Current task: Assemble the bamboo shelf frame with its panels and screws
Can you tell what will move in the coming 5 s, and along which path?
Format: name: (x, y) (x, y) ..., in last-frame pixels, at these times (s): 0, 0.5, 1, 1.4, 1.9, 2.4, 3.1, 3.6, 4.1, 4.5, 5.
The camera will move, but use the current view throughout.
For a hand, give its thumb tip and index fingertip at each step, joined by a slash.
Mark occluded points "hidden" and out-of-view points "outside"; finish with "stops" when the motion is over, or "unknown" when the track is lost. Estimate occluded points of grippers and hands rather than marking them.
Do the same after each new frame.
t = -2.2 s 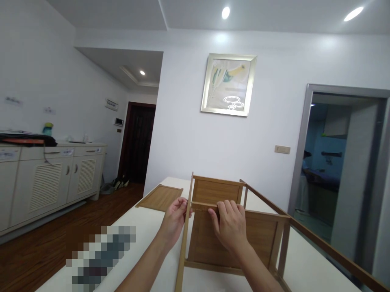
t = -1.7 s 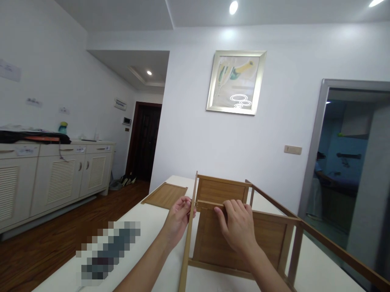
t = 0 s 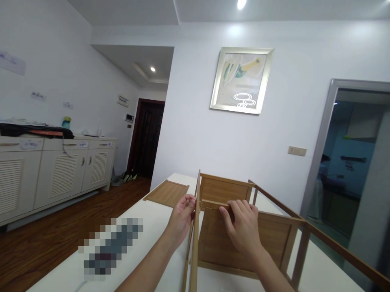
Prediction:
left hand: (196, 199)/(194, 200) (196, 199)/(194, 200) (196, 199)/(194, 200) (194, 198)/(192, 196) (192, 196)/(192, 197) (193, 198)/(192, 196) (193, 198)/(192, 196) (192, 196)/(192, 196) (193, 198)/(192, 197) (193, 197)/(193, 197) (209, 227)/(204, 210)
right hand: (223, 206)/(227, 209) (224, 206)/(227, 209) (223, 206)/(225, 208) (223, 205)/(225, 208) (222, 207)/(222, 203) (222, 207)/(222, 205) (222, 207)/(222, 205) (220, 209)/(222, 204) (220, 208)/(222, 205) (220, 209)/(222, 204) (232, 222)/(236, 208)

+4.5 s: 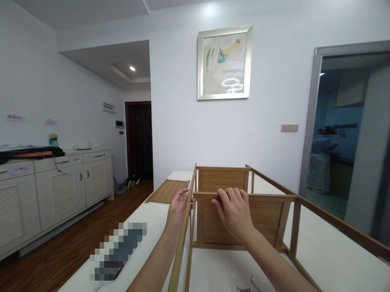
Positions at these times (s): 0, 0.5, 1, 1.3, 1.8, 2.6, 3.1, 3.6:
bamboo shelf panel: (241, 222) (238, 221) (239, 223) (239, 222) (239, 218) (238, 218) (238, 217) (247, 227)
left hand: (188, 193)/(189, 192) (207, 218)/(201, 203) (209, 228)/(204, 227) (209, 227)/(203, 227) (209, 222)/(204, 221) (210, 222)/(200, 221) (211, 223)/(204, 220) (213, 224)/(205, 220)
right hand: (216, 199)/(218, 194) (229, 209)/(230, 195) (218, 240)/(214, 241) (210, 249)/(209, 251) (203, 257)/(204, 253) (202, 237)/(198, 243) (197, 241)/(194, 243) (191, 246)/(190, 247)

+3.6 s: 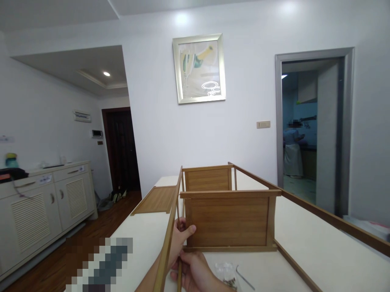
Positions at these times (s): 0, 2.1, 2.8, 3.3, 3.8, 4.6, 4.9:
bamboo shelf panel: (229, 221) (220, 217) (219, 216) (219, 214) stops
small metal screw: hidden hidden hidden hidden (223, 279) (220, 263) (213, 255)
left hand: (197, 224)/(190, 222) (195, 230)/(191, 226) (193, 231)/(190, 227) (197, 236)/(195, 228) (197, 232)/(189, 217) (220, 268)/(221, 257) (210, 256)/(212, 260)
right hand: (178, 250)/(178, 250) (183, 253)/(179, 256) (221, 246)/(218, 251) (232, 273)/(227, 276) (229, 278)/(223, 283) (220, 255)/(229, 257) (210, 245)/(219, 247)

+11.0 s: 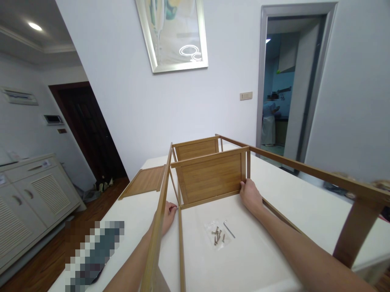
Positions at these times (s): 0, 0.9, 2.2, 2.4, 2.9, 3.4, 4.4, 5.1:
right hand: (243, 182)/(244, 183) (243, 181)/(244, 182) (243, 182)/(244, 181) (243, 182)/(246, 179) (209, 207)/(206, 210) (195, 212)/(187, 206) (198, 214)/(185, 206) (199, 209)/(192, 204)

